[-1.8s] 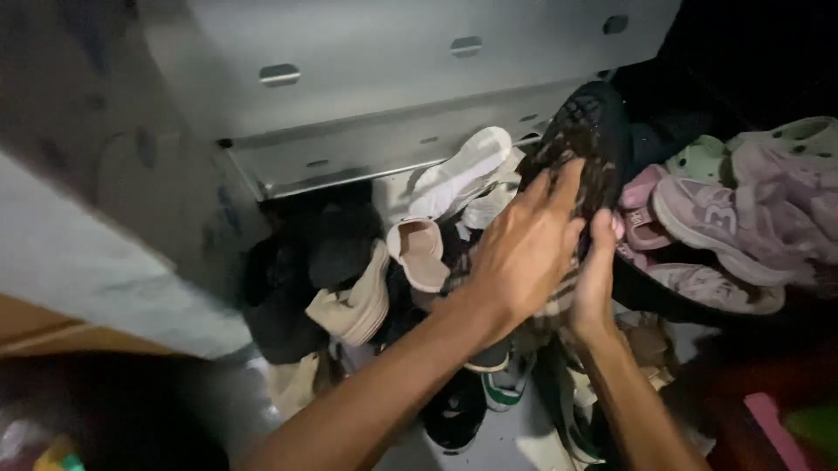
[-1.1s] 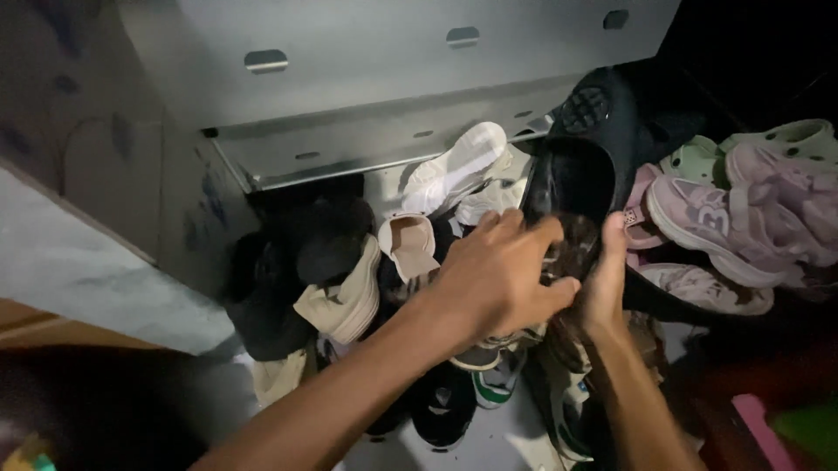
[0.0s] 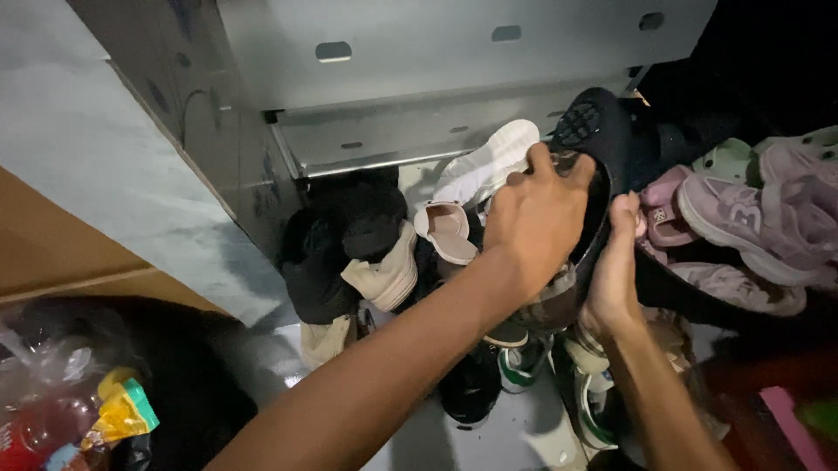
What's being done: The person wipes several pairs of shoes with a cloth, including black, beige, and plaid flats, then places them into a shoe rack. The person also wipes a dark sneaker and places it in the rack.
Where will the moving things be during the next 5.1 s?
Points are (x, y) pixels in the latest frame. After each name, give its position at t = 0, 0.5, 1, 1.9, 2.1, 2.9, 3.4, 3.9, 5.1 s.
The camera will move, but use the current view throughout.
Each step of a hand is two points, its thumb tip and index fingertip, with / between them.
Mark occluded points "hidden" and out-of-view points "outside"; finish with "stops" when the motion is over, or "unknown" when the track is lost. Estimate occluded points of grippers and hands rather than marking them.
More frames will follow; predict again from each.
glossy black flat shoe: (592, 183) (610, 190) (623, 173) (632, 162) (625, 156) (596, 181) (642, 172) (637, 174) (577, 258)
brown plaid cloth: (557, 268) (539, 307) (562, 297) (599, 263) (598, 285) (569, 346) (545, 321) (567, 278) (539, 194)
left hand: (568, 186)/(575, 167) (578, 264)/(566, 259) (580, 250)/(568, 231) (600, 202)/(587, 156) (635, 230)/(642, 167) (595, 299)/(576, 295) (591, 267)/(561, 252) (570, 274)/(594, 243) (517, 155)/(572, 80)
right hand: (601, 185)/(605, 181) (664, 187)/(608, 172) (672, 190)/(614, 170) (669, 217)/(638, 180) (672, 192)/(600, 171) (676, 189)/(668, 170) (706, 197)/(618, 158) (698, 197)/(618, 162) (576, 269)/(596, 190)

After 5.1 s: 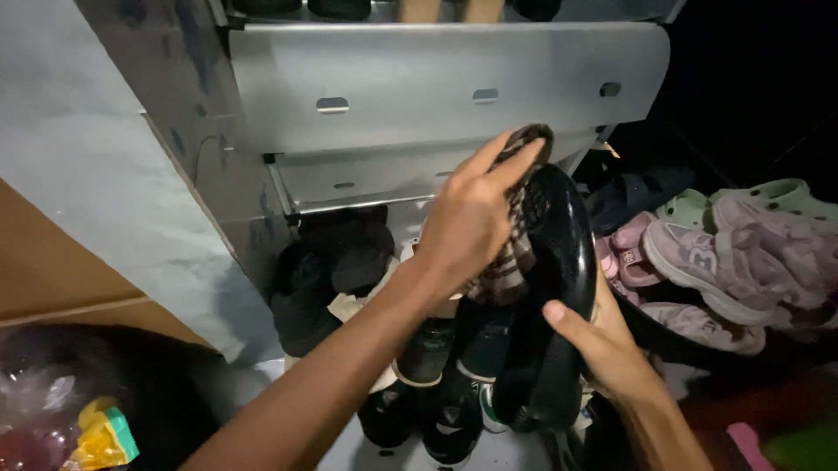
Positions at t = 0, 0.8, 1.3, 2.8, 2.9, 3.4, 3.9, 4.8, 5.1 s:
glossy black flat shoe: (550, 294) (533, 265) (540, 259) (619, 230) (615, 234) (622, 259) (600, 262) (618, 247) (627, 240)
brown plaid cloth: (513, 235) (515, 161) (539, 188) (552, 268) (550, 273) (491, 287) (566, 275) (546, 317) (582, 255)
left hand: (495, 201)/(539, 141) (502, 186)/(525, 89) (522, 249)/(579, 193) (565, 345)/(599, 298) (571, 346)/(596, 305) (435, 317)/(497, 252) (539, 349)/(607, 268) (504, 342)/(560, 306) (596, 302)/(636, 277)
right hand: (548, 303)/(566, 233) (568, 179)/(559, 143) (589, 206)/(563, 186) (660, 212)/(637, 237) (659, 213)/(638, 221) (696, 225)/(632, 218) (637, 223)/(593, 225) (653, 218)/(612, 215) (644, 210)/(584, 213)

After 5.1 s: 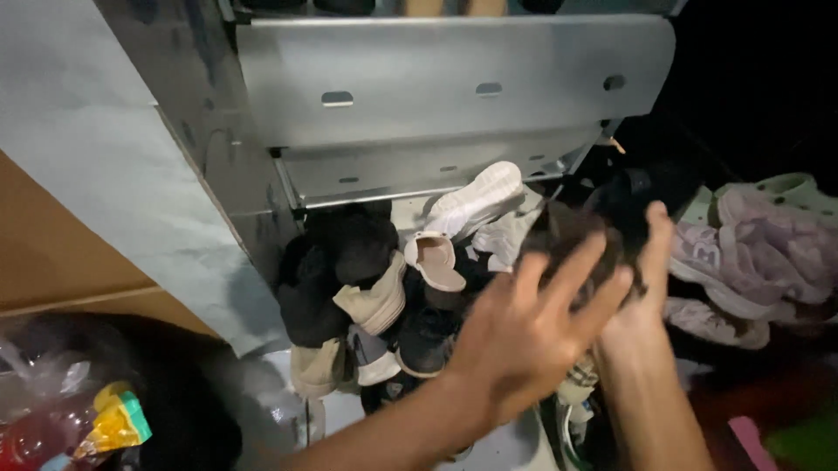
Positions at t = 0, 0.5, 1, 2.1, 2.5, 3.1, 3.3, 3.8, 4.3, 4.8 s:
glossy black flat shoe: (618, 235) (629, 242) (572, 239) (572, 273) (581, 259) (553, 318) (565, 312) (592, 293) (601, 288) (586, 286)
brown plaid cloth: (570, 249) (524, 280) (510, 291) (537, 213) (525, 262) (522, 210) (533, 222) (518, 302) (547, 299) (535, 337)
left hand: (583, 294)/(619, 268) (480, 317)/(527, 257) (527, 244)/(535, 181) (524, 247)/(586, 200) (484, 305)/(560, 272) (513, 262)/(564, 218) (547, 302)/(580, 232) (481, 343)/(545, 305) (499, 353)/(593, 327) (548, 409)/(572, 309)
right hand: (634, 206)/(577, 210) (673, 220)/(630, 220) (609, 235)/(523, 268) (520, 287)/(595, 217) (542, 281)/(625, 205) (604, 261)/(596, 224) (625, 247)/(605, 224) (657, 243)/(664, 222) (669, 250)/(632, 249) (645, 246)/(621, 232)

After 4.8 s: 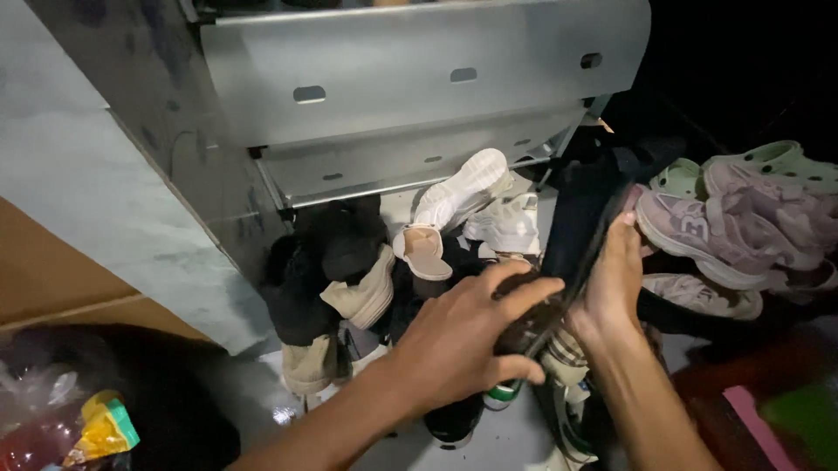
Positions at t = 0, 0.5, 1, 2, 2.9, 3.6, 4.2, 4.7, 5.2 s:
glossy black flat shoe: (576, 262) (558, 212) (611, 203) (621, 199) (618, 203) (601, 192) (611, 206) (614, 208) (626, 199)
brown plaid cloth: (524, 314) (531, 231) (515, 282) (559, 274) (525, 288) (517, 307) (528, 289) (538, 290) (545, 296)
left hand: (539, 384)/(560, 284) (542, 251)/(530, 178) (532, 348)/(553, 314) (549, 333)/(602, 320) (513, 284)/(539, 259) (527, 296)/(535, 285) (522, 280)/(532, 272) (502, 309)/(559, 271) (520, 320)/(536, 317)
right hand: (633, 217)/(610, 206) (567, 221)/(555, 201) (614, 213)/(629, 184) (658, 201)/(575, 190) (670, 200)/(565, 182) (626, 218)/(550, 202) (647, 217)/(565, 192) (643, 219)/(563, 196) (655, 223)/(573, 206)

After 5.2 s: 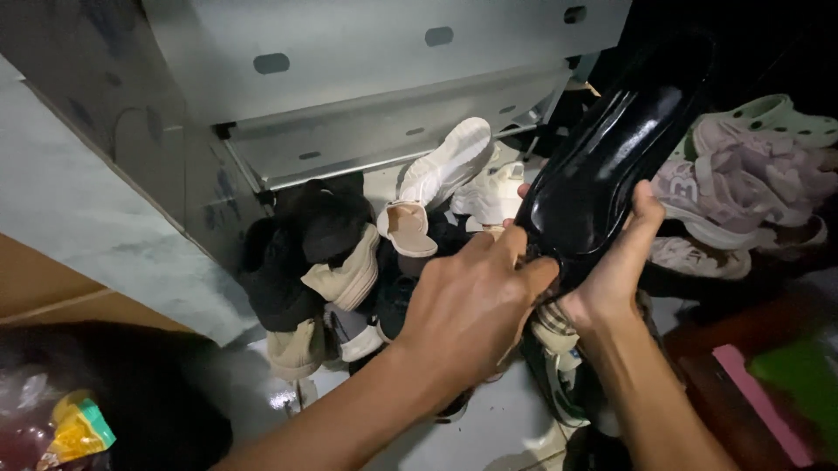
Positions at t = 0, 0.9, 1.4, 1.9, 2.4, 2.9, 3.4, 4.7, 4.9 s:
glossy black flat shoe: (613, 160) (613, 180) (613, 181) (591, 195) (609, 161) (563, 157) (523, 44) outside outside
brown plaid cloth: (530, 268) (513, 273) (526, 279) (513, 246) (429, 290) (388, 222) stops
left hand: (506, 294)/(522, 290) (488, 296)/(508, 285) (511, 300)/(519, 294) (500, 288)/(536, 253) (449, 244)/(455, 197) (540, 193)/(528, 98) (582, 7)/outside outside outside
right hand: (643, 184)/(557, 171) (656, 184)/(566, 164) (652, 194)/(560, 183) (622, 207)/(540, 190) (607, 153)/(596, 144) (509, 159)/(529, 198) (535, 21)/(528, 26) outside outside

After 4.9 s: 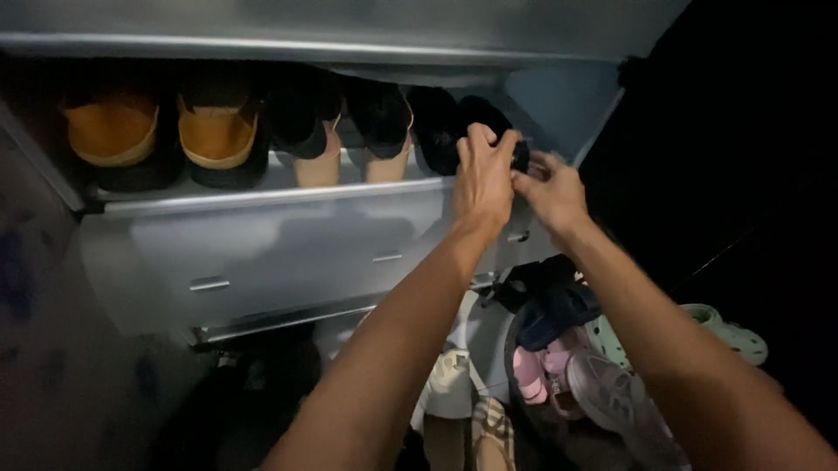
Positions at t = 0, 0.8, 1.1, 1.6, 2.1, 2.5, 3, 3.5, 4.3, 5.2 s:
glossy black flat shoe: (495, 133) (498, 151) (498, 151) (498, 151) (498, 151) (498, 151) hidden hidden hidden hidden
brown plaid cloth: outside outside outside outside outside (352, 437) (282, 348) (234, 395) (306, 418) (371, 463)
beige pointed flat shoe: (332, 442) (332, 442) (332, 442) (332, 442) (332, 442) (332, 442) (332, 442) (330, 426) (399, 417) (439, 455)
left hand: (509, 174)/(513, 140) (497, 211)/(524, 161) (456, 289)/(484, 239) outside/(383, 409) (341, 443)/(348, 388) (365, 413)/(367, 348) (303, 347)/(281, 314) (256, 373)/(236, 330) (313, 382)/(320, 338) (409, 443)/(395, 388)
right hand: (505, 170)/(529, 152) (498, 174)/(492, 164) (459, 254)/(461, 235) (426, 399)/(446, 364) (393, 422)/(374, 373) (373, 420)/(403, 366) (332, 412)/(333, 380) outside/(340, 419) outside/(431, 433) (414, 457)/(435, 425)

